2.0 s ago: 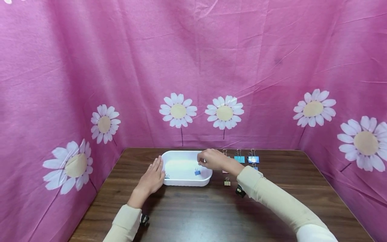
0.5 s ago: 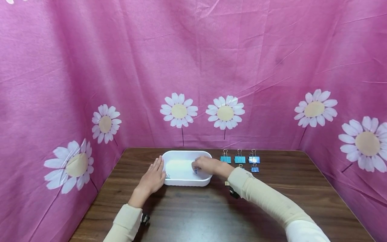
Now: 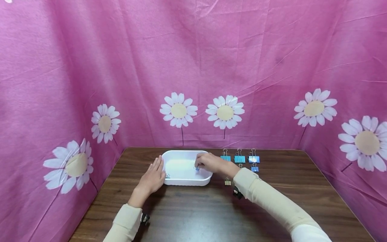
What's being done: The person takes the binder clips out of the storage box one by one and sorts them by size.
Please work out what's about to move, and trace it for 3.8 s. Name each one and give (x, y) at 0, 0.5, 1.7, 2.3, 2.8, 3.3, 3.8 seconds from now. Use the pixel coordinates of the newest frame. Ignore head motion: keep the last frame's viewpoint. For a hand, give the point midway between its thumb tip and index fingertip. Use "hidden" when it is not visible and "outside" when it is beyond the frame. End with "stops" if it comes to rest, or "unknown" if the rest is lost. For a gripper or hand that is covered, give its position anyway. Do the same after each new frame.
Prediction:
small blue binder clip: (198, 168) (201, 165) (223, 161) (232, 164) (238, 170) (241, 176) (241, 180)
right hand: (200, 169) (204, 165) (229, 162) (240, 166) (245, 172) (248, 178) (249, 180)

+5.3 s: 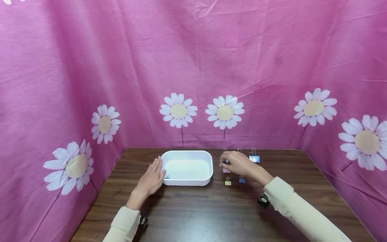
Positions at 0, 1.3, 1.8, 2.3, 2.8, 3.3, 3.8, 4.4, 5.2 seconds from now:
small teal binder clip: (167, 177) (167, 177) (167, 177) (168, 176) (176, 172) (177, 168) (181, 165) (190, 164) (210, 159)
right hand: (224, 167) (177, 174) (170, 177) (174, 177) (180, 172) (181, 168) (185, 165) (195, 163) (216, 160)

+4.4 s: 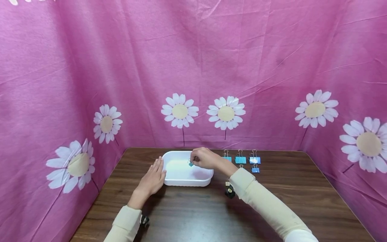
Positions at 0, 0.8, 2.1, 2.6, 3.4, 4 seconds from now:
small teal binder clip: (191, 164) (211, 160) (239, 163) (248, 167) (257, 174) (258, 179)
right hand: (195, 164) (216, 160) (248, 164) (257, 168) (266, 175) (267, 179)

